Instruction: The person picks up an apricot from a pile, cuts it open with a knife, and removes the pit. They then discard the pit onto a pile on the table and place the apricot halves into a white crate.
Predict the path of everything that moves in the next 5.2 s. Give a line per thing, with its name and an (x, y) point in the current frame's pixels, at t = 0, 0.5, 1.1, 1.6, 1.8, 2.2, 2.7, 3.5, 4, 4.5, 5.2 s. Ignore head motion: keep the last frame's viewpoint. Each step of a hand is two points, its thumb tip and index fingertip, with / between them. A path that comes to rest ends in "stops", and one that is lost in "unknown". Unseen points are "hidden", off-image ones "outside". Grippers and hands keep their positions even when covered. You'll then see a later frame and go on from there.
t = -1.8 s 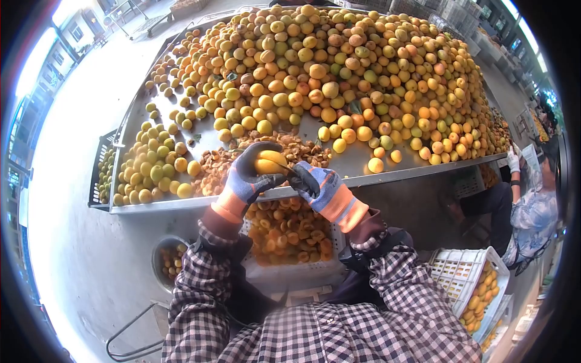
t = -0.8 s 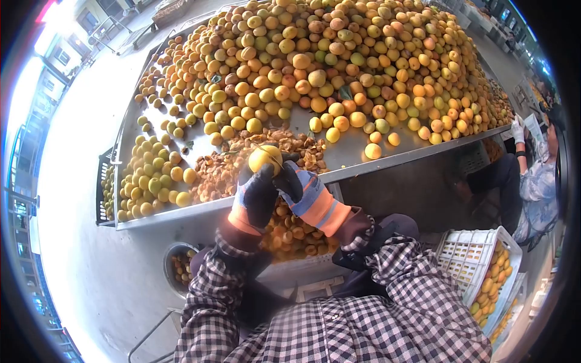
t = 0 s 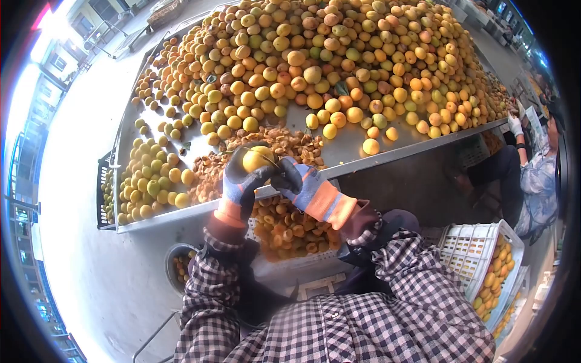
red-handled curved knife: (274, 164) (272, 165) (276, 162) (275, 163) (275, 162) (275, 160) (270, 159) (261, 156) (260, 172) (262, 168) (311, 140)
yellow apricot: (259, 160) (258, 160) (260, 154) (259, 154) (262, 152) (263, 150) (265, 152) (269, 154) (272, 167) stops
left hand: (270, 168)/(266, 147) (265, 165)/(266, 150) (268, 159)/(271, 145) (264, 155)/(264, 146) (255, 152)/(272, 147) (263, 151)/(271, 148) (248, 142)/(276, 151) (278, 159)/(268, 142) (277, 174)/(267, 153) (271, 172)/(269, 153) (260, 167)/(267, 153)
right hand: (279, 182)/(278, 169) (277, 188)/(275, 170) (276, 180)/(277, 168) (272, 181)/(277, 166) (268, 186)/(276, 166) (274, 178)/(282, 163) (270, 179)/(281, 164) (275, 177)/(271, 137) (278, 193)/(269, 151) (275, 191)/(265, 148) (301, 153)/(304, 125)

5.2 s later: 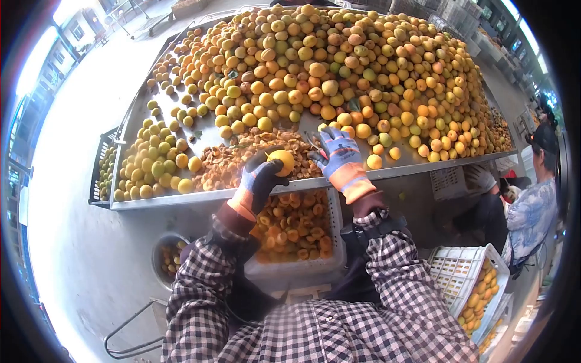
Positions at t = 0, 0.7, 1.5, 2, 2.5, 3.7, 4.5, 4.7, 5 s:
red-handled curved knife: (320, 148) (335, 156) (335, 156) (335, 156) (335, 156) (335, 156) (335, 156) (335, 156) (331, 152)
yellow apricot: (281, 163) (280, 156) (280, 149) (275, 146) hidden (255, 168) (271, 177) (278, 176) (280, 172)
yellow apricot half: hidden hidden hidden hidden (283, 132) (318, 252) hidden hidden hidden
left hand: (275, 162)/(281, 151) (276, 147)/(280, 148) (270, 145)/(271, 135) (268, 149)/(272, 142) (289, 156)/(282, 134) (260, 174)/(256, 162) (268, 178)/(274, 162) (272, 171)/(278, 152) (286, 184)/(285, 155)
right hand: (312, 157)/(318, 131) (283, 166)/(282, 145) (284, 151)/(285, 141) (276, 146)/(283, 139) (284, 135)/(293, 128) (315, 249)/(321, 241) (312, 237)/(314, 235) (340, 155)/(341, 148) (342, 160)/(345, 149)

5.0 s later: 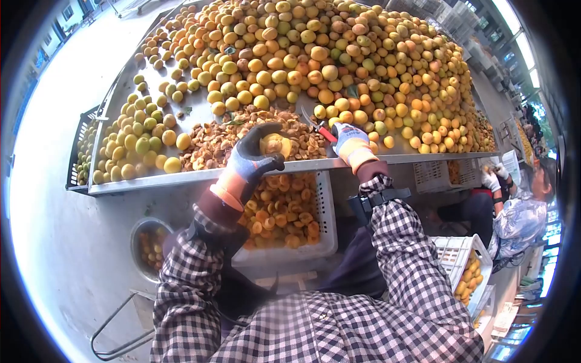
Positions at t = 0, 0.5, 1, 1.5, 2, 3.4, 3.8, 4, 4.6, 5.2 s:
red-handled curved knife: (323, 132) (309, 113) (308, 101) (344, 91) (341, 100) (323, 101) (329, 97) (324, 100) (325, 115) (313, 120)
yellow apricot: (275, 146) (282, 143) (271, 129) (287, 140) (287, 142) (280, 141) (282, 147) (284, 150) (289, 154) (273, 142)
left hand: (282, 159)/(281, 128) (288, 152)/(281, 122) (274, 135)/(270, 112) (294, 149)/(289, 129) (296, 153)/(289, 130) (292, 153)/(279, 115) (294, 156)/(286, 136) (295, 159)/(290, 138) (294, 160)/(296, 142) (280, 160)/(290, 143)
right hand: (335, 140)/(337, 129) (292, 130)/(295, 121) (293, 111)/(300, 110) (320, 94)/(313, 84) (315, 96)/(311, 95) (308, 94)/(300, 93) (315, 85)/(304, 95) (312, 86)/(304, 100) (313, 101)/(305, 110) (306, 107)/(300, 116)

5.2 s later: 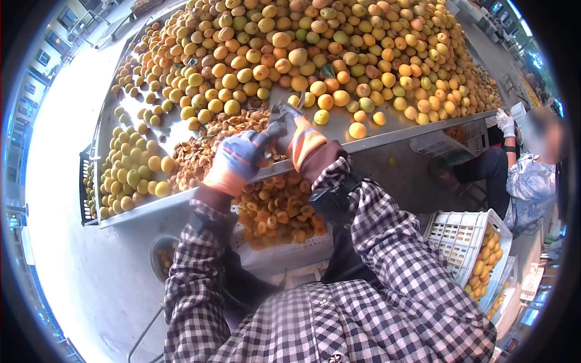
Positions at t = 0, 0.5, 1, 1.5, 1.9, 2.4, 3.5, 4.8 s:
red-handled curved knife: (292, 109) (299, 93) (328, 108) (333, 139) (318, 143) (322, 142) (333, 139) (328, 81)
yellow apricot: (252, 141) (237, 134) (269, 198) hidden hidden hidden hidden hidden
left hand: (263, 157)/(269, 138) (246, 127)/(236, 122) (268, 197)/(273, 182) (258, 228)/(258, 221) (267, 238)/(265, 235) (267, 232)/(263, 230) (305, 183)/(306, 174) (248, 131)/(248, 123)
right hand: (282, 98)/(278, 108) (284, 84)/(276, 95) (312, 95)/(305, 100) (334, 102)/(329, 108) (326, 109)/(317, 111) (324, 112)/(310, 109) (330, 110)/(320, 110) (328, 84)/(333, 77)

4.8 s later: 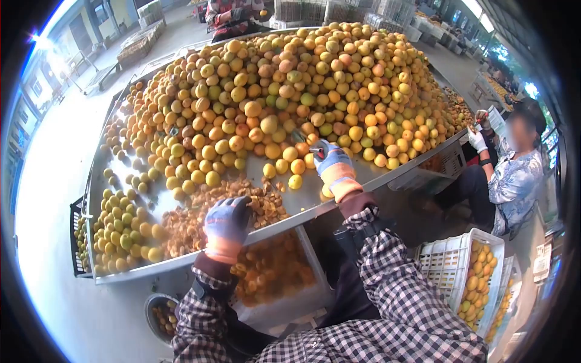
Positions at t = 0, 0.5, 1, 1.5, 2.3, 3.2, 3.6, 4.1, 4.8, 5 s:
red-handled curved knife: (315, 150) (311, 109) (299, 140) (303, 159) (379, 184) (284, 170) (276, 179) (243, 195) (244, 200) (240, 202)
red-blushed orange apricot: hidden hidden hidden hidden hidden hidden (250, 199) (217, 196) stops
left hand: (248, 208)/(248, 200) (246, 216)/(247, 208) (249, 218)/(251, 213) (250, 218)/(252, 211) (249, 219)/(251, 211) (254, 221)/(257, 213) (244, 207)/(246, 183) (225, 205)/(218, 184) (230, 209)/(218, 187) (231, 208)/(223, 188)
right hand: (315, 153)/(319, 145) (310, 113)/(312, 108) (297, 151)/(297, 144) (297, 171)/(300, 161) (375, 197)/(379, 179) (285, 182)/(290, 165) (254, 202)/(251, 177) (251, 211)/(250, 199) (255, 216)/(251, 200) (252, 217)/(245, 204)

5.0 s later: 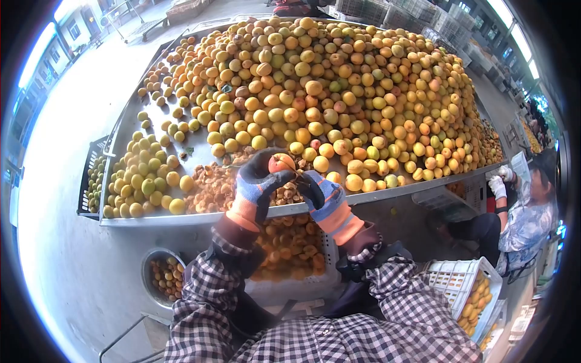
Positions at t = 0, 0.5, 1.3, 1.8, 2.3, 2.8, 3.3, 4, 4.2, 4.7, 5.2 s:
red-handled curved knife: (296, 172) (296, 174) (293, 175) (290, 173) (288, 172) (285, 170) (280, 192) (368, 157) (368, 156) (349, 143) (350, 136)
red-blushed orange apricot: (281, 164) (281, 165) (281, 166) (283, 167) (280, 166) (286, 170) (262, 171) (304, 196) (303, 195) (301, 188) (270, 177)
left hand: (292, 175)/(285, 154) (291, 179)/(287, 154) (286, 170)/(282, 159) (275, 160)/(289, 165) (275, 165)/(282, 165) (294, 178)/(287, 159) (267, 181)/(269, 155) (315, 204)/(313, 186) (313, 204)/(313, 186) (309, 198)/(310, 181) (282, 175)/(275, 168)
right hand: (304, 190)/(301, 176) (302, 195)/(298, 180) (294, 190)/(293, 181) (287, 188)/(293, 180) (288, 187)/(296, 171) (289, 190)/(290, 156) (300, 214)/(283, 187) (352, 146)/(341, 143) (351, 148)/(338, 144) (344, 133)/(332, 126) (344, 122)/(341, 120)

